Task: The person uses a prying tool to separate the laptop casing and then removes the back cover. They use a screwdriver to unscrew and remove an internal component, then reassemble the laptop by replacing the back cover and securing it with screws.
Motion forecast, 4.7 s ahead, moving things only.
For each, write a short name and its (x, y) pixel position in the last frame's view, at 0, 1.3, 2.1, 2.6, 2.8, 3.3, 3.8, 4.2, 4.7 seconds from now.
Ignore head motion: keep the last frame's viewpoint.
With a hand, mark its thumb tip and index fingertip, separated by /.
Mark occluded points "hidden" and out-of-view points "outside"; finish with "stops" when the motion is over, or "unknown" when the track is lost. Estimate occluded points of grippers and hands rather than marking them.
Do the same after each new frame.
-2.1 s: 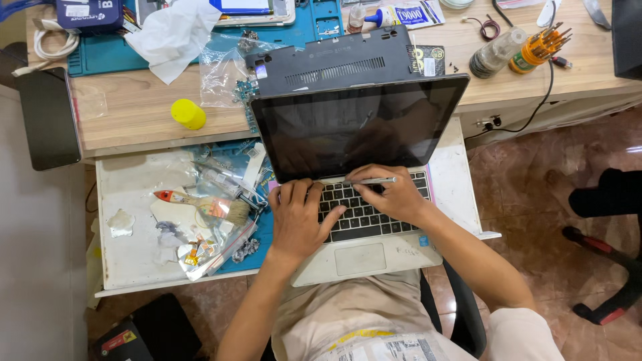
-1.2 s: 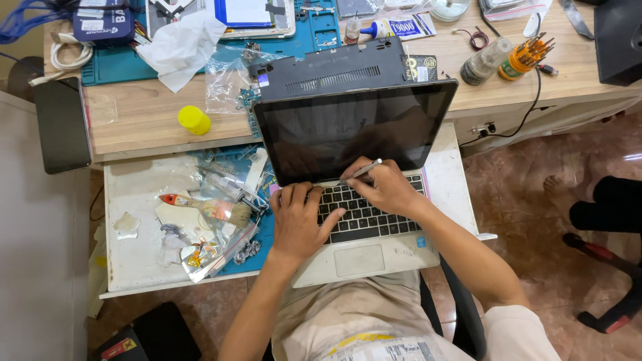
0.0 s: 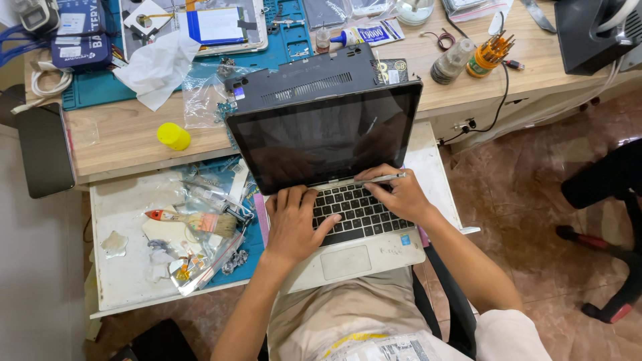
silver metal prying knife: (381, 178) (331, 247) (329, 302) (323, 258) (313, 258) (310, 268) (313, 310) (312, 272) (317, 301)
left hand: (339, 217)/(316, 192) (276, 261)/(272, 250) (276, 261)/(273, 248) (269, 261)/(271, 248) (266, 262)/(269, 248) (267, 261)/(270, 247) (272, 265)/(267, 250) (271, 259)/(263, 247) (270, 256)/(275, 253)
right hand: (365, 182)/(363, 177) (314, 253)/(312, 251) (304, 285)/(307, 282) (301, 263)/(301, 262) (294, 262)/(293, 259) (296, 267)/(289, 267) (288, 294)/(293, 288) (296, 271)/(295, 273) (289, 285)/(291, 284)

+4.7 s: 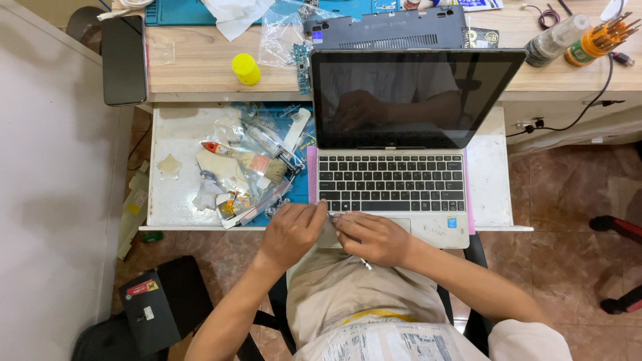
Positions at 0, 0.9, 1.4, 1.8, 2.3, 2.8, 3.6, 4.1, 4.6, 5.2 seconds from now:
silver metal prying knife: (361, 258) (360, 242) (361, 264) (362, 263) (380, 214) (373, 245) (377, 272) (382, 221) (369, 216) (364, 273)
left hand: (319, 207)/(325, 205) (318, 210)/(320, 212) (317, 210)/(320, 210) (322, 213)/(317, 199) (321, 210)/(319, 200) (322, 210)/(320, 200) (332, 219)/(328, 213) (334, 230)/(321, 217) stops
right hand: (336, 237)/(337, 236) (346, 230)/(344, 230) (338, 240)/(342, 238) (340, 242)/(343, 240) (362, 216)/(360, 215) (358, 231)/(359, 230) (350, 248)/(356, 244) (364, 221)/(362, 221) (351, 219)/(347, 216) (340, 249)/(344, 245)

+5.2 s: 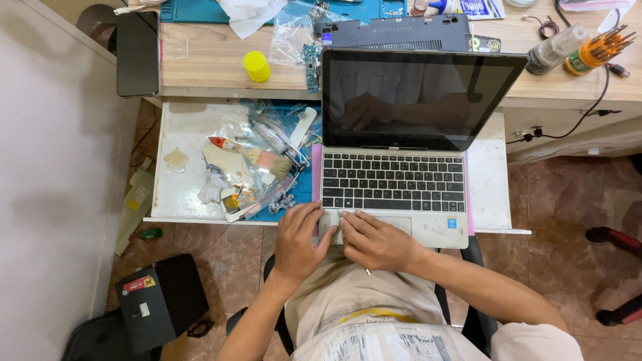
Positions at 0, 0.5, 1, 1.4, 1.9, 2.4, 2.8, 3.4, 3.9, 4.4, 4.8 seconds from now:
silver metal prying knife: (365, 268) (364, 263) (371, 209) (346, 189) (306, 184) (282, 171) (280, 170) (313, 161) (333, 163) (306, 164) (287, 159)
right hand: (342, 244)/(346, 241) (343, 240)/(346, 238) (348, 211)/(349, 208) (334, 195)/(331, 189) (309, 198)/(315, 192) (292, 183)/(301, 181) (294, 186)/(301, 182) (309, 177)/(317, 174) (324, 173)/(320, 173) (306, 177)/(315, 171) (295, 168)/(292, 160)

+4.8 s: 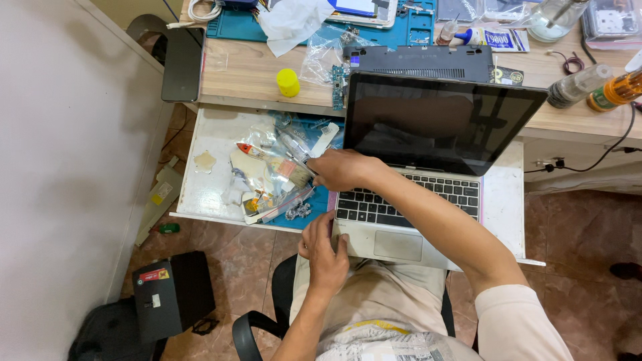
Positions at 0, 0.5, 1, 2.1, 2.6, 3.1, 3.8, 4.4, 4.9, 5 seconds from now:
silver metal prying knife: (308, 169) (306, 165) (306, 165) (314, 162) (364, 156) (358, 163) (308, 154) (332, 143) (377, 162) (369, 163)
left hand: (344, 236)/(334, 213) (353, 231)/(339, 210) (360, 228)/(342, 209) (366, 214)/(340, 201) stops
right hand: (315, 179)/(313, 171) (316, 178)/(311, 161) (320, 179)/(313, 162) (316, 169)/(316, 160) (353, 167)/(355, 161) (347, 170)/(348, 164) (319, 171)/(315, 158) (328, 163)/(337, 152) (362, 164)/(360, 161) (356, 166)/(354, 160)

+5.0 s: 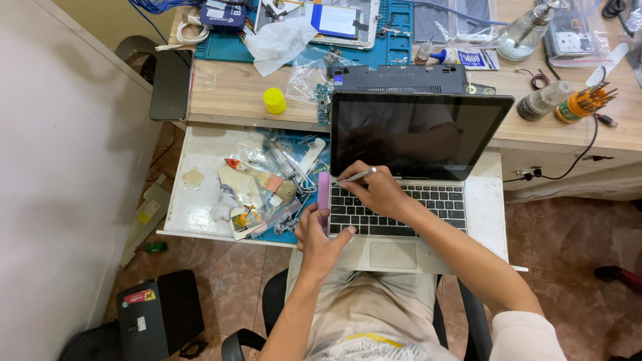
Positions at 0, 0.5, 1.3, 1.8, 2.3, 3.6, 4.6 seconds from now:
silver metal prying knife: (355, 176) (327, 206) (318, 214) (313, 217) (315, 215) (402, 204) (395, 194)
left hand: (355, 231)/(329, 215) (355, 230)/(329, 217) (355, 230)/(329, 214) (354, 234)/(327, 210) (349, 232)/(332, 219) (336, 216)/(333, 216) (332, 208)/(331, 209)
right hand: (343, 180)/(341, 174) (340, 197)/(332, 201) (331, 203)/(319, 207) (327, 206)/(318, 210) (328, 208)/(323, 206) (416, 202)/(406, 198) (417, 189)/(408, 182)

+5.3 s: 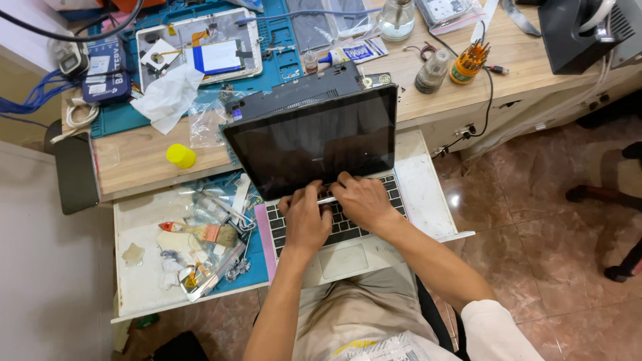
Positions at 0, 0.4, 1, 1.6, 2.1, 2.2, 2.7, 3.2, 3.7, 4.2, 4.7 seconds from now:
silver metal prying knife: (330, 200) (399, 184) (362, 205) (359, 203) (441, 163) (440, 155) (423, 171) (421, 166) (420, 172) (414, 160) (425, 166)
left hand: (323, 205)/(321, 182) (347, 199)/(340, 190) (346, 191)/(338, 189) (353, 200)/(350, 189) (365, 200)/(353, 188) (367, 198)/(352, 186) (375, 201)/(353, 186) stops
right hand: (343, 191)/(338, 191) (411, 186)/(398, 172) (376, 187)/(362, 184) (374, 180)/(369, 185) (424, 162)/(430, 153) (435, 165)/(426, 164) (410, 175)/(409, 168) (404, 172)/(405, 169) (400, 175)/(402, 175) (401, 163)/(402, 169) (410, 167)/(409, 166)

